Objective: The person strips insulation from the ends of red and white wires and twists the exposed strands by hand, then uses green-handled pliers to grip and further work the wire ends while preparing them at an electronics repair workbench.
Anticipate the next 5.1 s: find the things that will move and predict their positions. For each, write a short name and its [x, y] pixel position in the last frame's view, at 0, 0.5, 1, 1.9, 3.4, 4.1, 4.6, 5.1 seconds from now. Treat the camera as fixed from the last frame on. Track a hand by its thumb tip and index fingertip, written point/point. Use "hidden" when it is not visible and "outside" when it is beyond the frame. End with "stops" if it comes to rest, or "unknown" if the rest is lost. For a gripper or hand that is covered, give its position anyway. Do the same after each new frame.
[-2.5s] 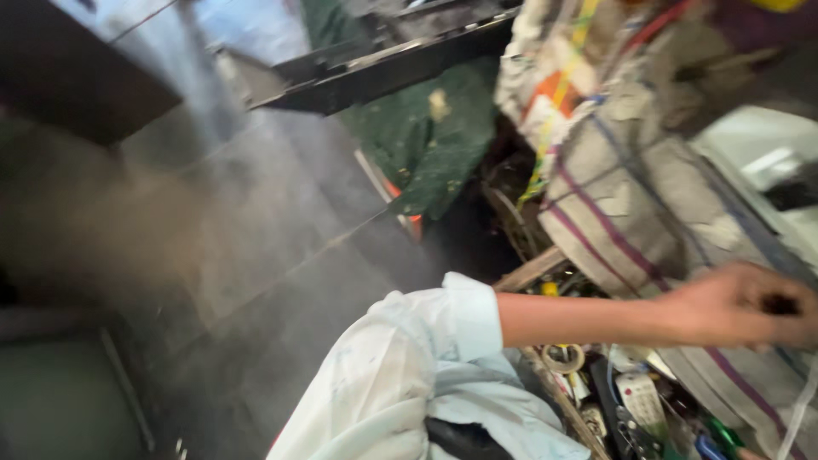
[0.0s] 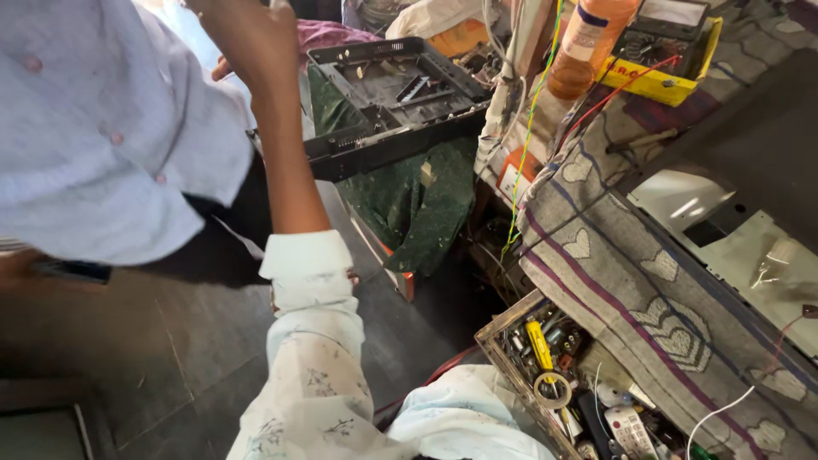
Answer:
thin red wire: [780, 342] [775, 355] [770, 371] [695, 352] [730, 344] hidden hidden hidden
short white wire: hidden [695, 432] [647, 440] [615, 441] [645, 441] outside outside outside

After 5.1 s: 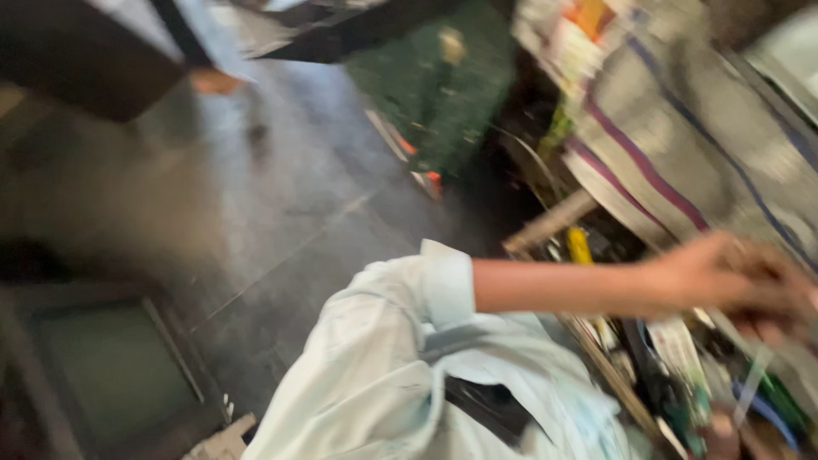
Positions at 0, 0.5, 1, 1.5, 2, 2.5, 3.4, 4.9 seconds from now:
green-handled wire stripper pliers: [682, 399] [682, 399] [682, 399] [682, 399] [682, 402] [718, 419] [723, 375] [784, 405]
short white wire: [754, 381] [724, 367] [756, 329] [788, 402] [807, 345] [800, 336] [769, 325] [795, 328]
left hand: [793, 296]/[813, 302] [777, 296]/[762, 307] [778, 437]/outside [770, 387]/[776, 382] [779, 336]/[773, 334] [771, 327]/[764, 324] [736, 317]/[729, 314] [768, 319]/[766, 314]
right hand: [720, 413]/[734, 402] [696, 422]/[704, 420] [732, 441]/[747, 441] [812, 447]/outside [649, 427]/[696, 386] [695, 439]/[713, 413] [675, 375]/[695, 341] [712, 392]/[733, 394]

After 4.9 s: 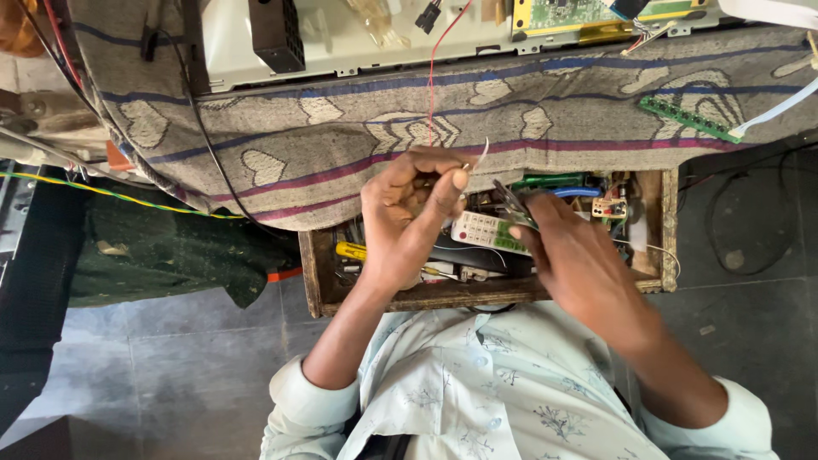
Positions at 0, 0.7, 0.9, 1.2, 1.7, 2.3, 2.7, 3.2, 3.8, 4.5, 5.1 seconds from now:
thin red wire: [431, 74] [434, 69] [433, 71] [433, 77] [435, 73] [431, 71] [435, 65] [448, 63] [445, 73] [451, 66] [447, 66]
short white wire: [476, 162] [492, 192] [492, 202] [492, 194] [487, 206] [466, 210] [460, 213] [456, 182] [472, 181] [454, 196] [457, 177]
left hand: [457, 178]/[457, 172] [484, 199]/[483, 189] [480, 193]/[477, 186] [482, 196]/[479, 186] [482, 206]/[482, 196] [481, 208]/[474, 202] [490, 217]/[476, 210] [453, 181]/[457, 183] [459, 176]/[462, 176] [478, 193]/[472, 190] [453, 182]/[458, 182]
right hand: [517, 228]/[528, 212] [504, 191]/[506, 188] [505, 194]/[507, 195] [505, 191]/[510, 171] [501, 205]/[505, 191] [502, 233]/[503, 202] [503, 234]/[510, 217] [535, 188]/[542, 178] [490, 188]/[484, 165] [491, 221]/[493, 180] [528, 196]/[535, 186]

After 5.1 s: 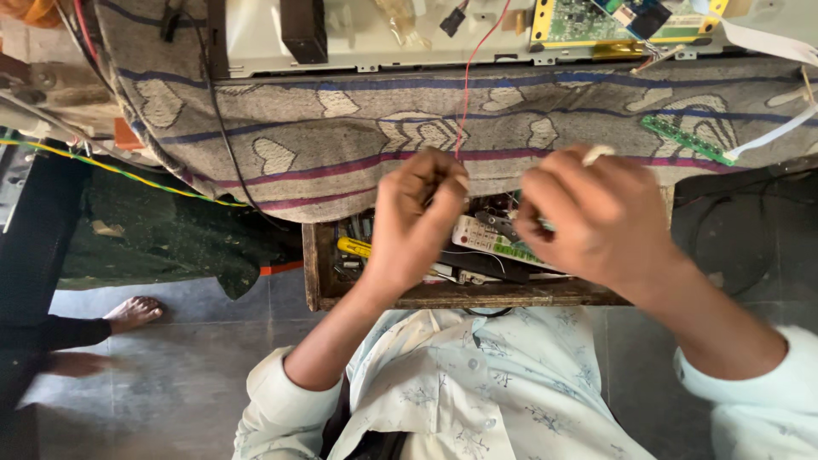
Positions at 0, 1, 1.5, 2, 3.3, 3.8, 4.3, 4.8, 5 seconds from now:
green-handled wire stripper pliers: [509, 227] [509, 227] [509, 227] [523, 236] [495, 105] [463, 93] [464, 90] [469, 88] [475, 86]
thin red wire: [467, 70] [462, 73] [430, 147] [503, 10] stops
short white wire: [460, 181] [477, 190] [436, 183] [520, 166] hidden hidden hidden hidden hidden
black wire with plug connector: [454, 20] [454, 20] [454, 20] [454, 20] outside outside [444, 1] stops
left hand: [461, 185]/[465, 185] [471, 204]/[470, 195] [423, 201]/[424, 195] [428, 120]/[417, 86] outside outside outside [429, 9]/outside [428, 8]/outside
right hand: [532, 203]/[540, 193] [495, 179]/[501, 164] [558, 246]/[565, 221] [539, 261]/[536, 210] [483, 139]/[462, 118] [462, 123]/[438, 99] [458, 111]/[436, 94] [452, 112]/[437, 120] [459, 111]/[442, 118]

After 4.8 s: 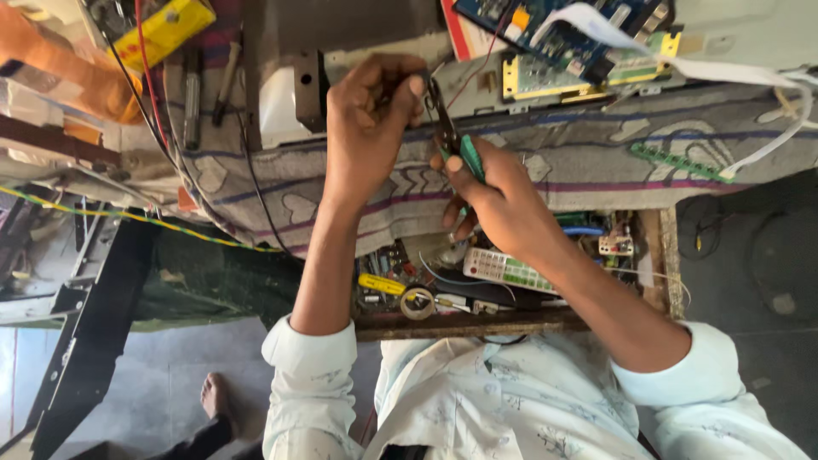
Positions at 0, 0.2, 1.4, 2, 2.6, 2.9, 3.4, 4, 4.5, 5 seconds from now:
right hand: [446, 159]/[437, 166] [451, 158]/[441, 164] [459, 158]/[465, 150] [459, 156]/[467, 147] [451, 157]/[451, 162] [452, 158]/[453, 168] [456, 160]/[459, 161] [454, 164]/[463, 150] [455, 169]/[467, 139] [461, 163]/[472, 153]

